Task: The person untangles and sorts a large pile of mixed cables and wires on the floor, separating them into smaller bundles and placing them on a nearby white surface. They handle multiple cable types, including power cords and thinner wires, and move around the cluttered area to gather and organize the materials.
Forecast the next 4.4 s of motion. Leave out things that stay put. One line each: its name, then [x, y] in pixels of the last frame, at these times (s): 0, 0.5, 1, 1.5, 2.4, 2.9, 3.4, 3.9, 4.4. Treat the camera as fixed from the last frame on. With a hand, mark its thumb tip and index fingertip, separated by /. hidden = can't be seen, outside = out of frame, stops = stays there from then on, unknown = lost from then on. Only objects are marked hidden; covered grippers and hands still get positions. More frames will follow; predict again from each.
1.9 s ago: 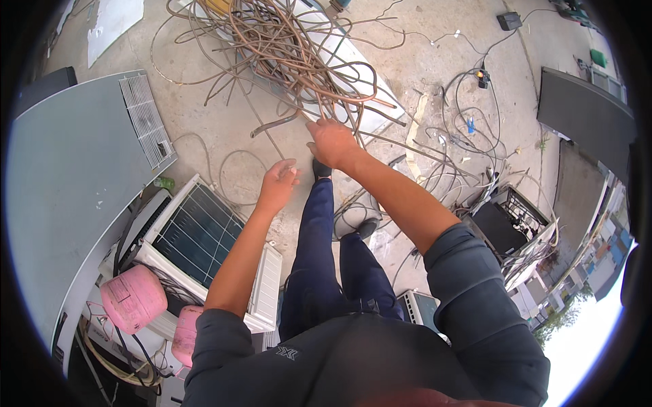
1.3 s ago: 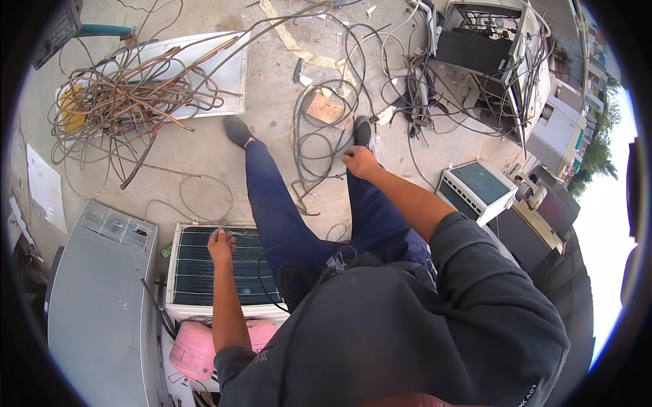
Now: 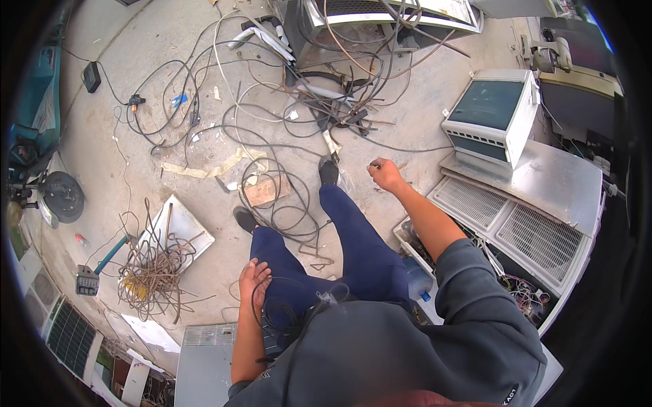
bundle of bent copper and gray tubing: [367, 31] [367, 31] [376, 33] [376, 16] outside [358, 11] [345, 5] outside outside
left hand: [250, 264]/[255, 261] [169, 269]/[174, 266] [328, 86]/[312, 87] [340, 59]/[329, 69] [347, 25]/[348, 30] [375, 43]/[351, 58] [335, 60]/[329, 53] [362, 55]/[361, 39] [343, 24]/[323, 17]
right hand: [368, 168]/[371, 168] [383, 70]/[394, 71] [407, 111]/[405, 110] [427, 98]/[429, 106] [411, 102]/[412, 98] [377, 104]/[382, 84] [374, 45]/[385, 26] [337, 21]/[351, 28] [454, 36]/[456, 34]

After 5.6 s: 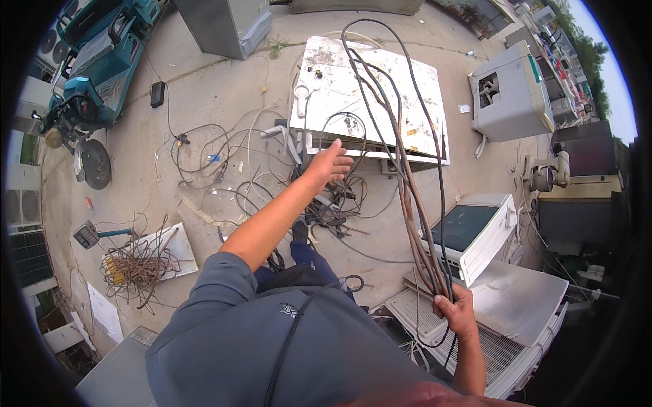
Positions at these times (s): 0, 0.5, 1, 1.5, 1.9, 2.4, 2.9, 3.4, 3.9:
bundle of bent copper and gray tubing: [405, 173] [289, 192] [148, 286] [120, 331] [115, 311] [125, 282] [120, 280] [118, 288] [126, 282]
left hand: [335, 141]/[342, 152] [295, 134]/[299, 130] [144, 266]/[143, 255] [140, 323]/[134, 312] [130, 310]/[133, 299] [180, 330]/[187, 326] [165, 320]/[171, 319] [164, 303]/[165, 306] [178, 297]/[183, 300]
right hand: [433, 296]/[435, 298] [420, 303]/[424, 296] [283, 260]/[288, 250] [183, 306]/[184, 297] [155, 288]/[156, 281] [166, 262]/[169, 258] [160, 264]/[162, 263] [152, 272]/[150, 267] [153, 271]/[145, 259]

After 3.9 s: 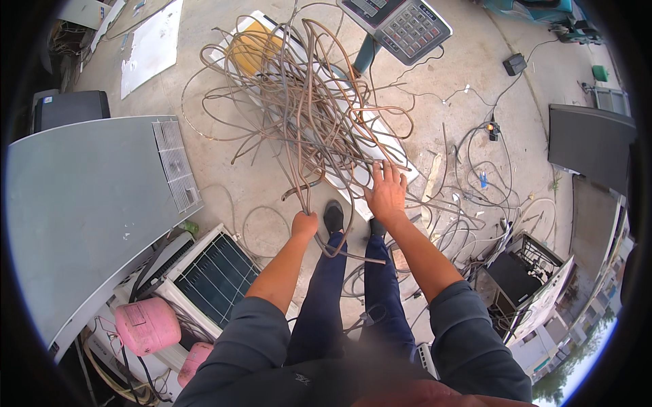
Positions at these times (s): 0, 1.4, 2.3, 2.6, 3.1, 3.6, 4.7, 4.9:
left hand: [314, 212]/[311, 219] [259, 317]/[260, 315] [237, 262]/[236, 255] [263, 251]/[260, 241] [265, 259]/[261, 248] [341, 267]/[335, 257] [466, 209]/[452, 207] [423, 299]/[417, 294]
right hand: [366, 189]/[377, 163] [406, 324]/[409, 321] [360, 361]/[359, 358] [349, 363]/[346, 360] [358, 357]/[355, 354] [383, 356]/[378, 354] [496, 297]/[491, 297] [499, 283]/[495, 283]

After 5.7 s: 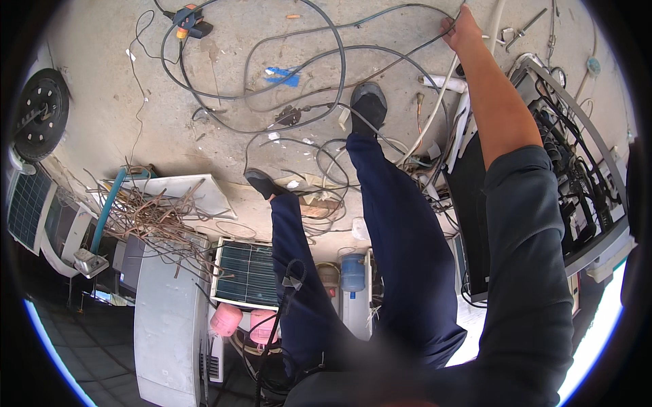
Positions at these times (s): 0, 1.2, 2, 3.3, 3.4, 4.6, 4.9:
long dark gray cable: [392, 63] outside outside hidden hidden [543, 405] hidden

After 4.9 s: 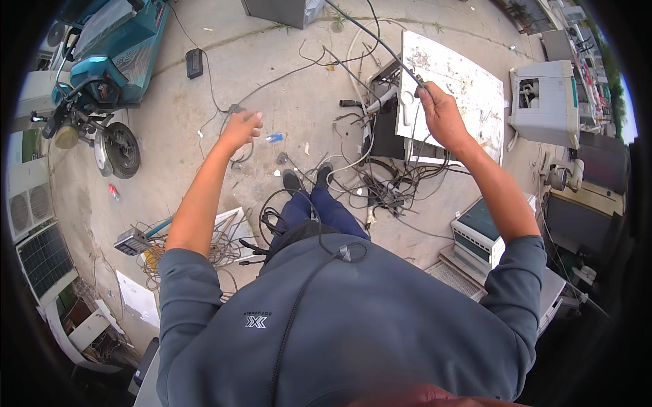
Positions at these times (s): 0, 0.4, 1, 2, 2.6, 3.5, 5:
long dark gray cable: [392, 56] [351, 172] [342, 215] [357, 242] [496, 239] [544, 228] [562, 123]
left hand: [258, 115]/[257, 116] [297, 86]/[302, 103] [344, 78]/[342, 83] [366, 25]/[369, 35] [469, 253]/[461, 250] [523, 236]/[514, 237] [558, 115]/[554, 120]
right hand: [419, 91]/[421, 97] [397, 210]/[403, 207] [380, 265]/[386, 268] [383, 289]/[388, 286] [466, 270]/[468, 272] [526, 239]/[530, 236] [569, 136]/[566, 135]

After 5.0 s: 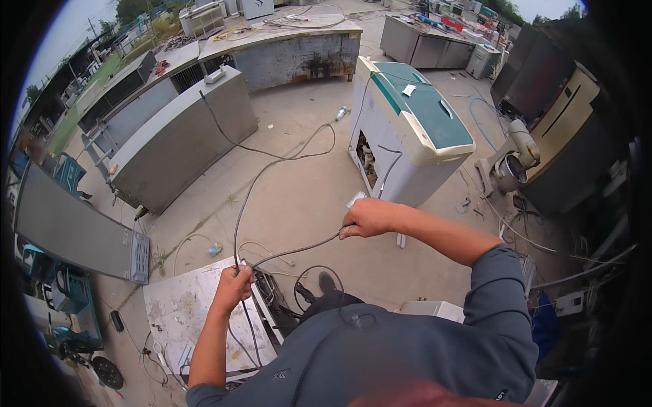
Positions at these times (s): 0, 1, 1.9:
long dark gray cable: [285, 253] [259, 113] [311, 44]
left hand: [248, 266]/[248, 281] [245, 124]/[240, 126] [302, 44]/[296, 42]
right hand: [343, 240]/[352, 231] [290, 100]/[291, 94] [330, 47]/[331, 45]

